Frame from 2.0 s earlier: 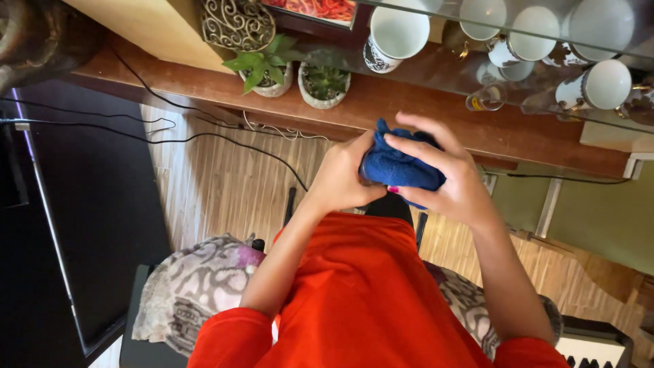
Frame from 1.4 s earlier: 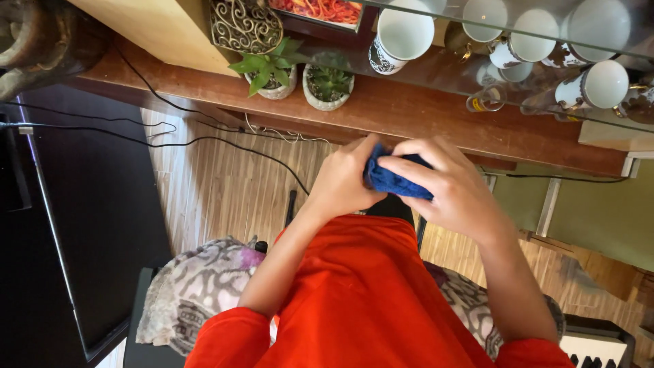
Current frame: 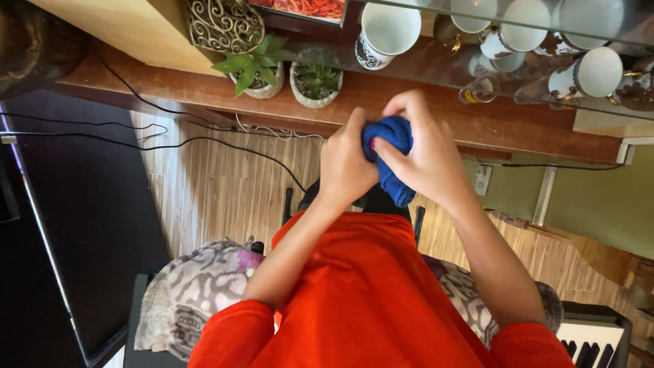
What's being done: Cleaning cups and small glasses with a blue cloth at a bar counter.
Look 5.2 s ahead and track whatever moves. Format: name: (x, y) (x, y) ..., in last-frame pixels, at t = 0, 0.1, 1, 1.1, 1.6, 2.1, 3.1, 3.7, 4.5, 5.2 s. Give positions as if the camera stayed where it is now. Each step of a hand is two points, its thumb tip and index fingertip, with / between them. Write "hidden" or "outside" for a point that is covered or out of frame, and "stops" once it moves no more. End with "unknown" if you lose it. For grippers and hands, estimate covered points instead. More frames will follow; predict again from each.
blue cloth: (390, 153) (393, 162) (397, 149) (402, 144) (384, 168) (390, 169) (386, 126) (341, 117) (346, 124) (430, 173)
shot glass with yellow print: hidden hidden (363, 143) (359, 143) hidden hidden (344, 132) (324, 131) (324, 118) (391, 138)
left hand: (381, 144)/(370, 124) (377, 159)/(373, 127) (380, 161)/(369, 127) (377, 169)/(370, 137) (382, 167)/(374, 138) (373, 183)/(376, 128) (360, 144)/(348, 115) (341, 142)/(321, 101) (337, 130)/(326, 98) (399, 154)/(397, 115)
right hand: (378, 139)/(399, 108) (377, 154)/(387, 124) (395, 144)/(394, 121) (410, 139)/(410, 113) (376, 175)/(372, 143) (382, 167)/(379, 147) (390, 125)/(389, 108) (330, 121)/(338, 89) (337, 120)/(334, 94) (415, 157)/(415, 132)

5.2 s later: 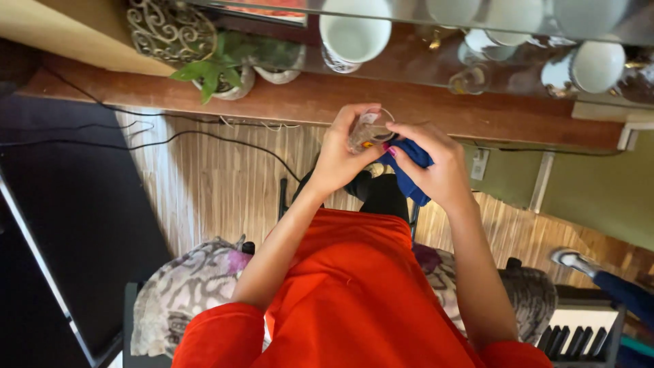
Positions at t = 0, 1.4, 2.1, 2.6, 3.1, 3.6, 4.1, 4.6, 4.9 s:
blue cloth: (411, 167) (495, 148) (531, 138) (534, 131) (521, 124) (561, 125) (562, 129) (537, 128) (529, 121)
shot glass with yellow print: (371, 131) (460, 123) (478, 120) (495, 105) (496, 89) stops
shot glass with yellow print: (468, 81) (468, 81) (468, 81) (468, 81) (470, 89) (469, 94) (475, 114) (458, 121) (439, 126)
left hand: (380, 148)/(375, 106) (486, 136)/(491, 103) (510, 133)/(518, 97) (515, 115)/(517, 79) (496, 108)/(504, 90) (499, 105)/(489, 77) (496, 132)/(511, 98) (487, 140)/(494, 100) (468, 141)/(478, 101)
right hand: (395, 150)/(392, 124) (489, 120)/(502, 93) (523, 132)/(525, 122) (538, 111)/(542, 105) (528, 102)/(532, 95) (566, 111)/(578, 102) (572, 115)/(583, 107) (531, 133)/(547, 112) (526, 126)/(547, 107)

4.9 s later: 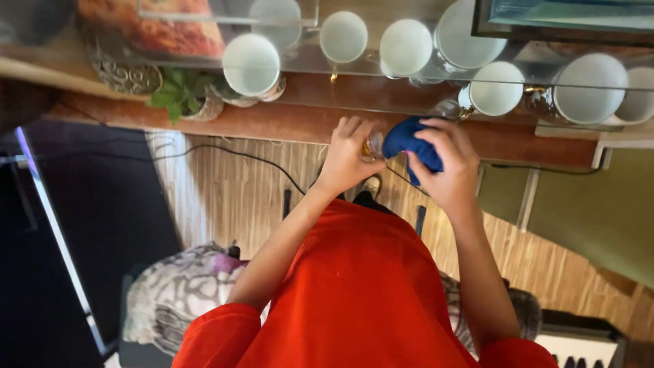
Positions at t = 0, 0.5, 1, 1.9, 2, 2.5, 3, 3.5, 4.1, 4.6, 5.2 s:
blue cloth: (412, 143) (402, 152) (411, 158) (423, 189) (420, 193) (421, 199) (430, 190) (432, 200) (433, 179) (423, 187) (469, 166)
shot glass with yellow print: (372, 144) hidden hidden (400, 184) (399, 182) (395, 182) hidden hidden hidden (391, 179) (413, 168)
left hand: (379, 160)/(381, 123) (386, 165)/(393, 123) (400, 177)/(397, 132) (419, 200)/(410, 157) (419, 199)/(405, 157) (421, 207)/(405, 158) (427, 204)/(429, 150) (418, 212)/(424, 142) (425, 167)/(424, 125) (407, 212)/(430, 148) (438, 188)/(439, 147)
right hand: (414, 148)/(423, 131) (396, 164)/(405, 137) (407, 179)/(407, 156) (416, 207)/(406, 188) (415, 196)/(409, 178) (419, 212)/(417, 184) (426, 195)/(421, 180) (425, 203)/(420, 182) (421, 172)/(428, 151) (414, 199)/(403, 191) (471, 162)/(482, 150)

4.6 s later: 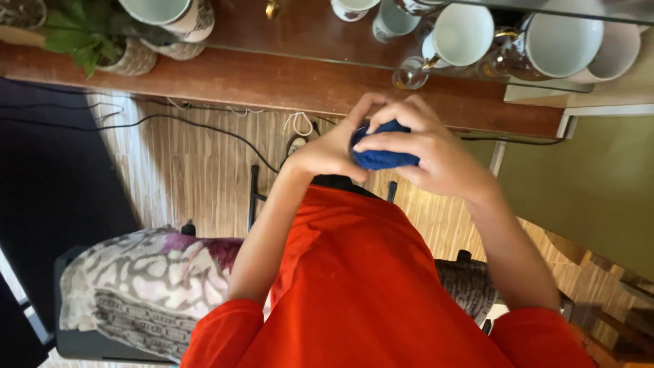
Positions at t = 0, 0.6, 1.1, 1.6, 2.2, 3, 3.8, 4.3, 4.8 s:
blue cloth: (384, 148) (437, 128) (422, 105) (411, 109) (413, 121) (396, 117) (396, 141) (391, 164) (366, 161)
shot glass with yellow print: (410, 74) (410, 74) (410, 74) (408, 77) (388, 92) (383, 89) (359, 115) (368, 126) (340, 124)
shot glass with yellow print: (358, 146) (388, 129) (401, 123) (392, 112) (388, 90) (384, 85) (361, 110) (372, 120) (344, 119)
left hand: (366, 177)/(393, 104) (402, 151)/(403, 103) (419, 143)/(418, 98) (402, 132)/(397, 93) (401, 108)/(391, 65) (382, 106)/(378, 71) (374, 128)/(358, 84) (382, 151)/(345, 85) (349, 148)/(324, 105)
right hand: (375, 163)/(361, 152) (440, 124)/(452, 110) (410, 97)/(416, 80) (405, 106)/(409, 92) (399, 115)/(410, 85) (388, 119)/(387, 87) (379, 137)/(384, 91) (372, 147)/(381, 110) (343, 150)/(351, 111)

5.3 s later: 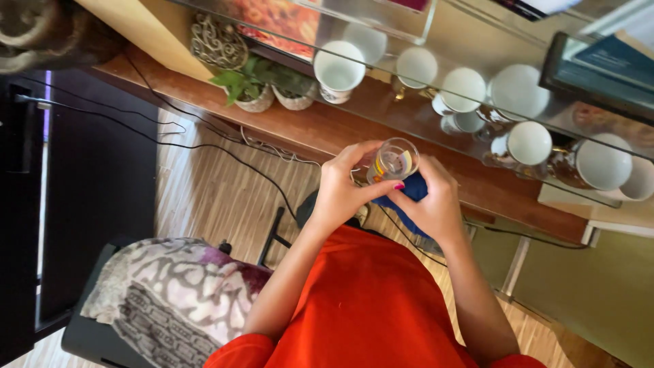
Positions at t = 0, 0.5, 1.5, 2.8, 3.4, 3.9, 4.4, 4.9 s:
blue cloth: (408, 196) (328, 153) (317, 159) (365, 144) (364, 146) (367, 146) (455, 192) (507, 205)
shot glass with yellow print: (391, 164) (315, 117) (314, 113) (383, 109) (379, 94) stops
shot glass with yellow print: (395, 159) (314, 111) (312, 107) (384, 104) (379, 86) stops
left hand: (397, 183)/(382, 143) (316, 137)/(295, 92) (310, 132)/(298, 86) (347, 142)/(352, 99) (345, 140)/(352, 108) (350, 142)/(358, 126) (445, 180)/(450, 169) (487, 194)/(491, 184)
right hand: (388, 185)/(404, 163) (314, 141)/(322, 109) (309, 146)/(332, 107) (362, 119)/(387, 113) (359, 130)/(376, 113) (363, 137)/(376, 115) (451, 184)/(465, 173) (505, 192)/(511, 186)

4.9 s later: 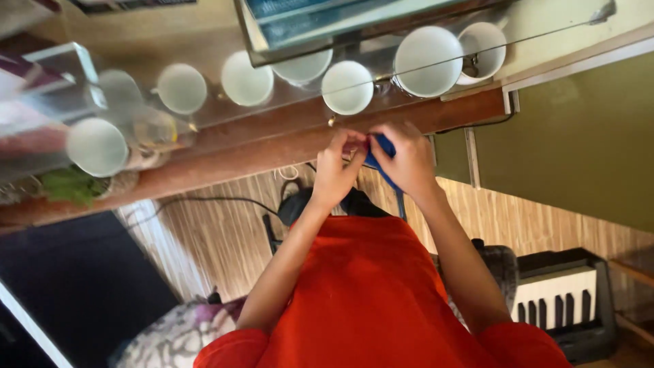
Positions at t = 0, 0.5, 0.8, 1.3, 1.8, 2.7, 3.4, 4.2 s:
blue cloth: (380, 153) (400, 139) (398, 139) (397, 144) (388, 130) (395, 176) (404, 161) (300, 181)
clear shot glass: hidden (394, 93) (394, 93) (360, 131) (367, 128) (360, 171) (341, 188) hidden
clear shot glass: hidden hidden hidden hidden hidden (378, 149) (351, 170) (286, 178)
left hand: (362, 149)/(361, 137) (387, 138)/(384, 123) (390, 136)/(370, 109) (369, 138)/(346, 118) (374, 131)/(357, 103) (383, 175)/(366, 135) (358, 183)/(332, 161) (299, 181)/(276, 145)
right hand: (372, 141)/(373, 133) (386, 112)/(390, 82) (391, 117)/(390, 108) (386, 132)/(386, 111) (377, 101)/(380, 95) (391, 164)/(387, 160) (400, 148)/(398, 139) (302, 183)/(285, 168)

